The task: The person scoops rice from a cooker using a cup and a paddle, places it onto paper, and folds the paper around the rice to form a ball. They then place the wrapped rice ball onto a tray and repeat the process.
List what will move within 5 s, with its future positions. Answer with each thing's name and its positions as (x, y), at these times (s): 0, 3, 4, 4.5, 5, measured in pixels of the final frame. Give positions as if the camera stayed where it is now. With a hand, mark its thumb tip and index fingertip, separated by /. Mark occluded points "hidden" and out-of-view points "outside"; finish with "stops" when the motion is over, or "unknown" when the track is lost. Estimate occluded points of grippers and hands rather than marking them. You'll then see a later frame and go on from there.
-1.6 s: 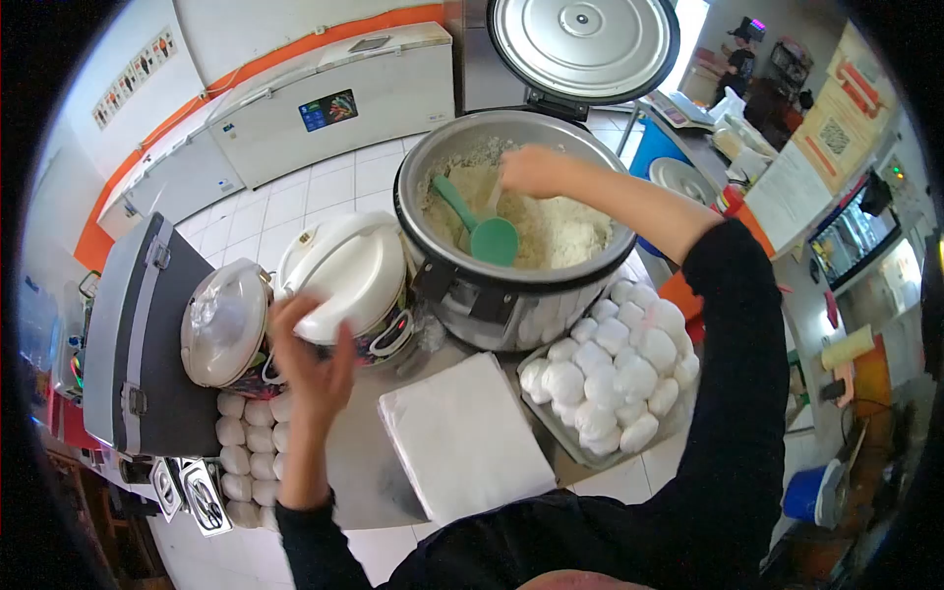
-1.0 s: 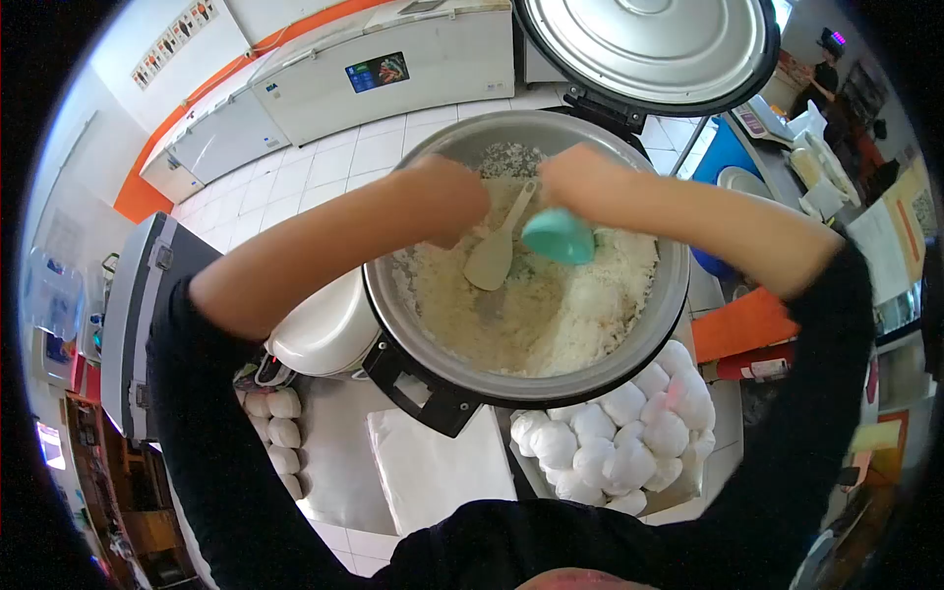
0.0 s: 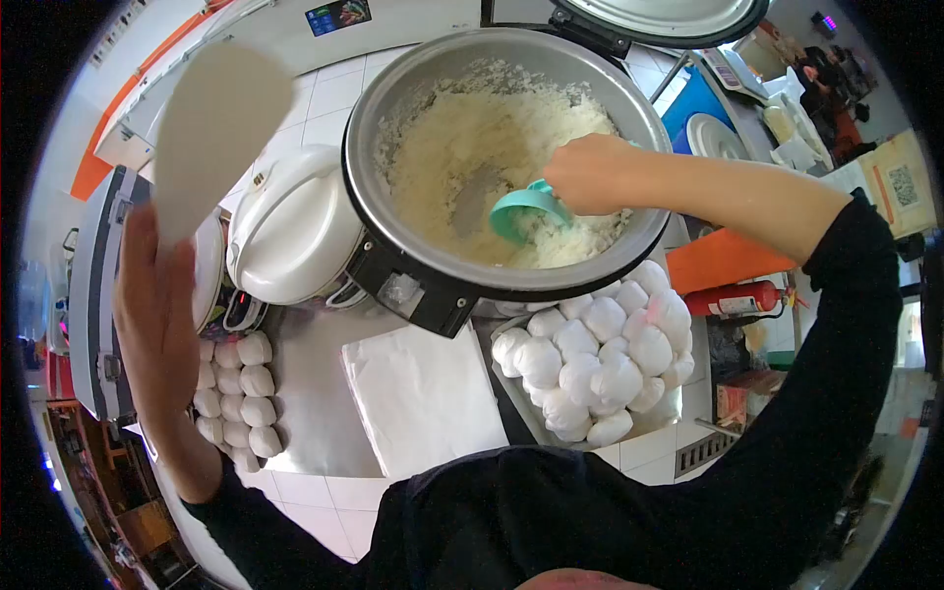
rice ball with white paper wrapper: hidden (386, 515) (397, 482) (410, 455) (401, 468)
left hand: (178, 232)/(175, 204) (417, 444)/(399, 441) (398, 472)/(401, 456) (448, 463)/(438, 433) (424, 441)/(425, 427)
right hand: (577, 196)/(587, 190) (520, 378)/(532, 361) (457, 464)/(454, 456) (428, 364)/(430, 345) (439, 438)/(437, 431)

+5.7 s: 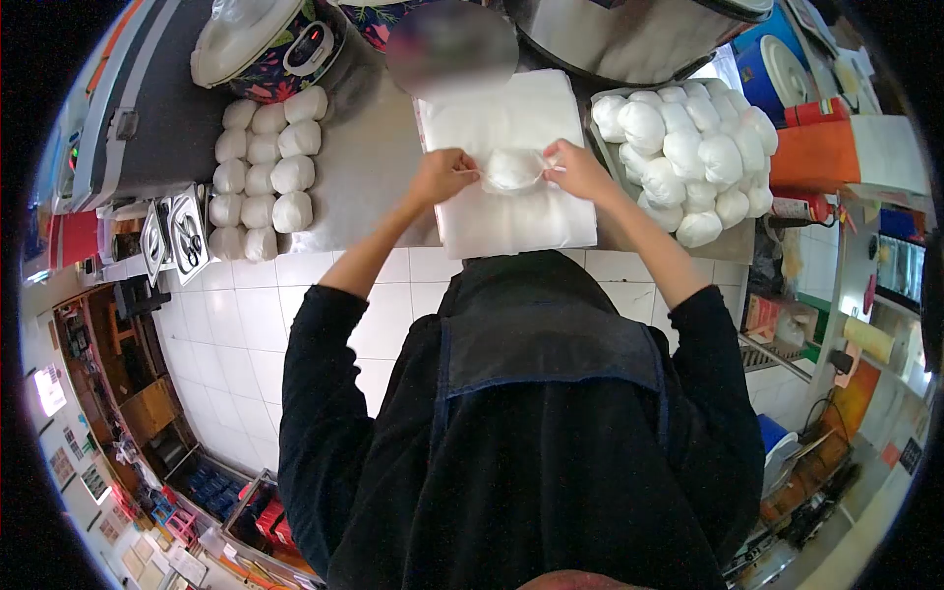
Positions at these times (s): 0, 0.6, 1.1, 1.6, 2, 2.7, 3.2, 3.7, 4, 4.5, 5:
rice ball with white paper wrapper: (512, 170) (505, 187) (494, 187) (481, 178) (459, 177) (240, 127) hidden hidden hidden hidden hidden
left hand: (476, 173)/(471, 157) (473, 194)/(475, 188) (485, 177)/(475, 177) (493, 187)/(501, 182) (483, 174)/(466, 162) (262, 206)/(243, 202) (282, 117)/(252, 106) outside outside outside outside
right hand: (543, 169)/(542, 159) (544, 189)/(536, 181) (518, 178)/(520, 187) (512, 184)/(509, 171) (484, 192)/(484, 170) (251, 110)/(260, 110) (252, 123)/(259, 121) outside outside unknown

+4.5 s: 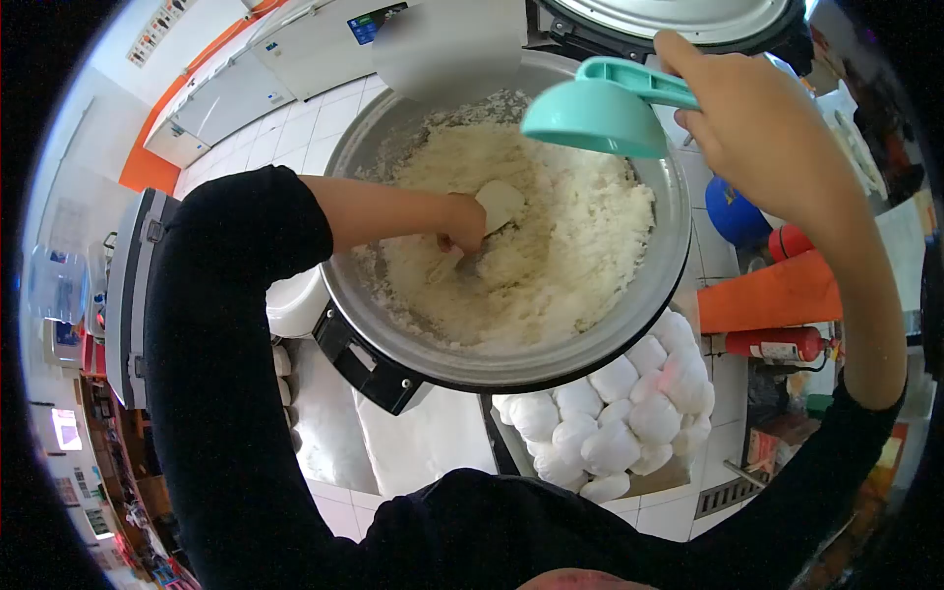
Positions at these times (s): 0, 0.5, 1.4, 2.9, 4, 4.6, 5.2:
teal plastic scoop cup: (597, 117) (596, 111) (489, 300) (495, 145) hidden hidden hidden
white rice paddle: (494, 208) (492, 200) (199, 390) (467, 181) hidden hidden hidden
left hand: (443, 248)/(442, 237) (459, 224)/(445, 220) (204, 429)/(218, 414) (443, 224)/(436, 266) unknown
right hand: (687, 104)/(676, 69) (657, 90)/(654, 68) (538, 268)/(542, 257) (552, 178)/(563, 170) unknown

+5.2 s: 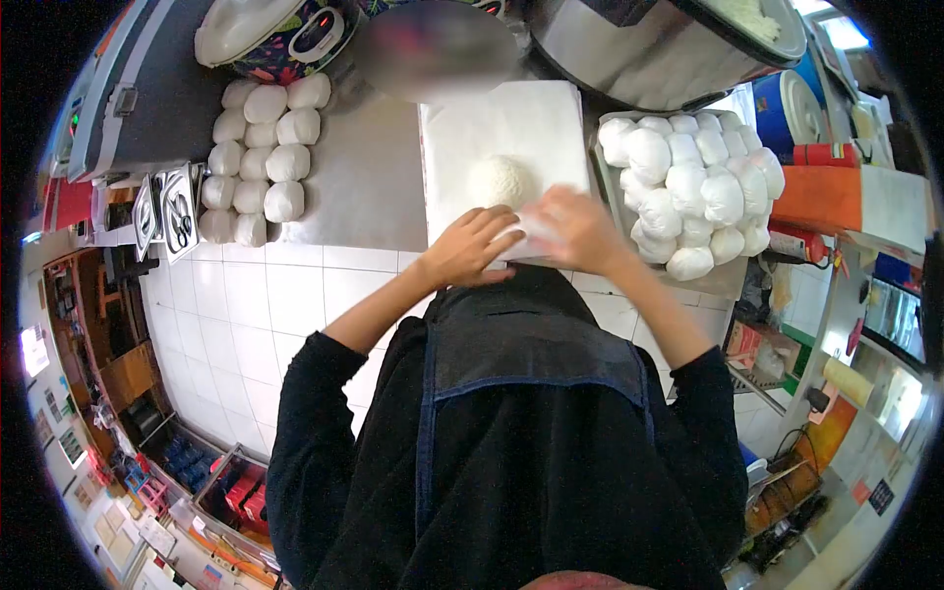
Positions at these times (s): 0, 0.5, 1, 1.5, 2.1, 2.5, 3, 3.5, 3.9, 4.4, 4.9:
rice ball with white paper wrapper: (501, 183) (501, 184) (500, 183) (501, 184) (493, 197) (500, 187) (499, 183) (501, 205) (500, 201) (495, 188) (506, 194)
left hand: (513, 252)/(522, 229) (480, 235)/(478, 231) (487, 237)/(485, 228) (478, 247)/(477, 236) (466, 255)/(484, 234) unknown
right hand: (548, 224)/(551, 201) (527, 238)/(528, 233) (526, 228)/(531, 226) (531, 244)/(525, 228) (531, 209)/(529, 205) (520, 124)/(530, 111) (519, 150)/(513, 125) (525, 230)/(518, 208) (537, 214)/(532, 204) (533, 211)/(536, 199) (546, 223)/(536, 216)

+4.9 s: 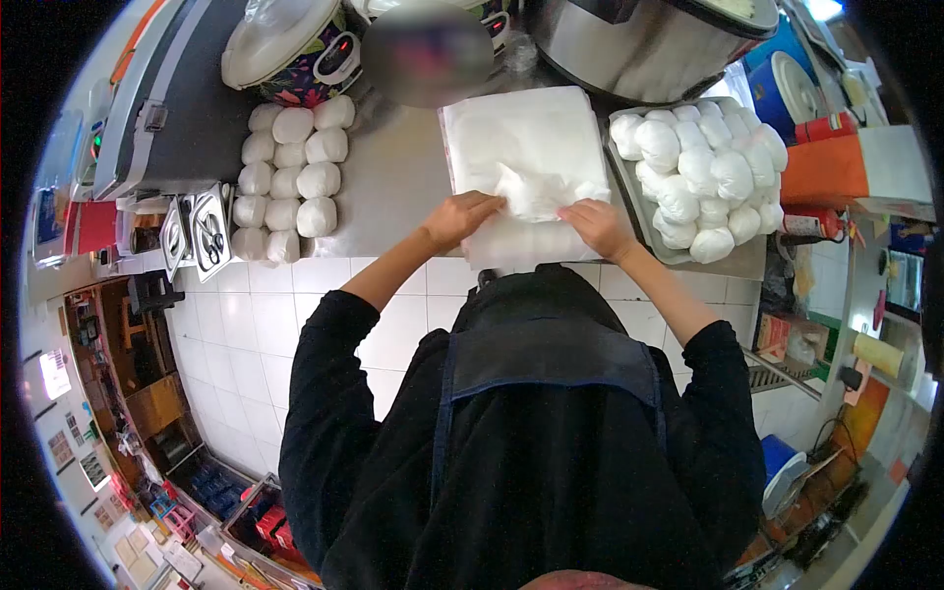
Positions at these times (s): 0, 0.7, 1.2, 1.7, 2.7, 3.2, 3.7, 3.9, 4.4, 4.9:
rice ball with white paper wrapper: (531, 196) (527, 194) (524, 203) (521, 202) (522, 192) (532, 187) (517, 180) (508, 174) (510, 169) (318, 158)
left hand: (492, 214)/(506, 200) (502, 191)/(510, 159) (494, 194)/(494, 193) (491, 228)/(494, 210) (502, 209)/(500, 193) (521, 182)/(515, 179) (503, 179)/(510, 171) (500, 175)/(502, 157) (521, 189)/(495, 151) (305, 161)/(317, 162)
right hand: (571, 217)/(562, 211) (559, 197)/(561, 174) (557, 200)/(558, 195) (554, 217)/(549, 192) (553, 202)/(551, 191) (545, 178)/(544, 181) (528, 179)/(525, 172) (523, 169)/(523, 163) (531, 172)/(507, 146) (318, 167)/(321, 136)

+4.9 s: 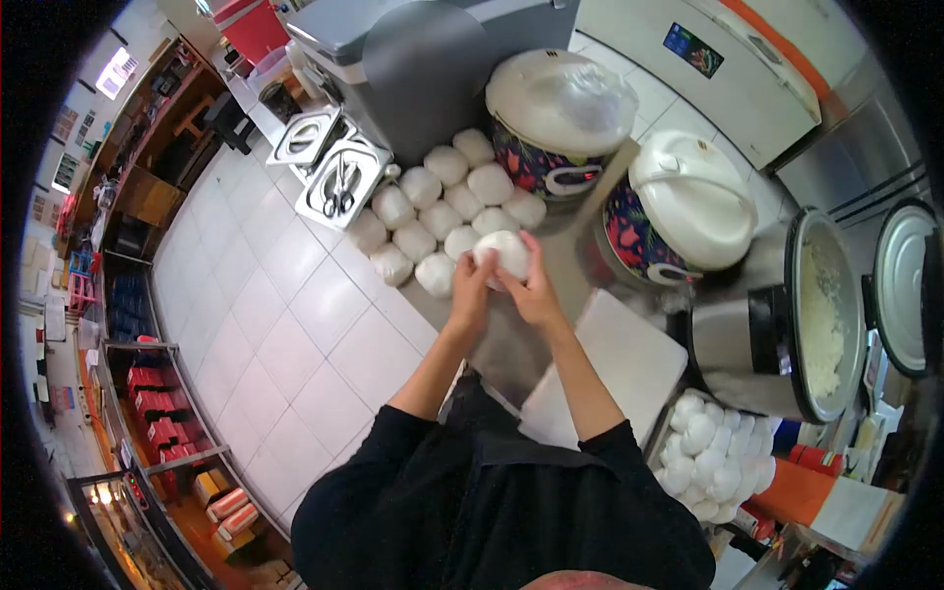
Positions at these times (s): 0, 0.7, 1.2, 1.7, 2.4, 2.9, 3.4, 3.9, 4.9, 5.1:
teal plastic scoop cup: hidden hidden hidden (831, 316) (820, 313) (892, 374) (810, 317) (789, 340) (870, 332) (875, 332)
white rice paddle: hidden hidden hidden hidden (800, 315) (770, 302) (879, 260) (707, 225) (869, 339) (875, 339)
rice ball with white paper wrapper: (501, 255) (462, 200) (466, 196) (478, 199) (494, 206) stops
left hand: (492, 248)/(492, 249) (472, 212)/(441, 180) (483, 203)/(455, 183) (499, 208)/(460, 165) (789, 295)/(787, 288) (756, 303)/(755, 286) (859, 257)/(855, 234) (652, 268)/(650, 262) (855, 344)/(847, 359) (862, 343)/(855, 358)
right hand: (500, 268)/(518, 238) (481, 180)/(480, 158) (509, 217)/(503, 193) (792, 360)/(795, 346) (828, 301)/(828, 302) (900, 386)/(906, 377) (820, 316)/(818, 315) (803, 351)/(803, 352) (864, 356)/(860, 348) (866, 356)/(860, 351)

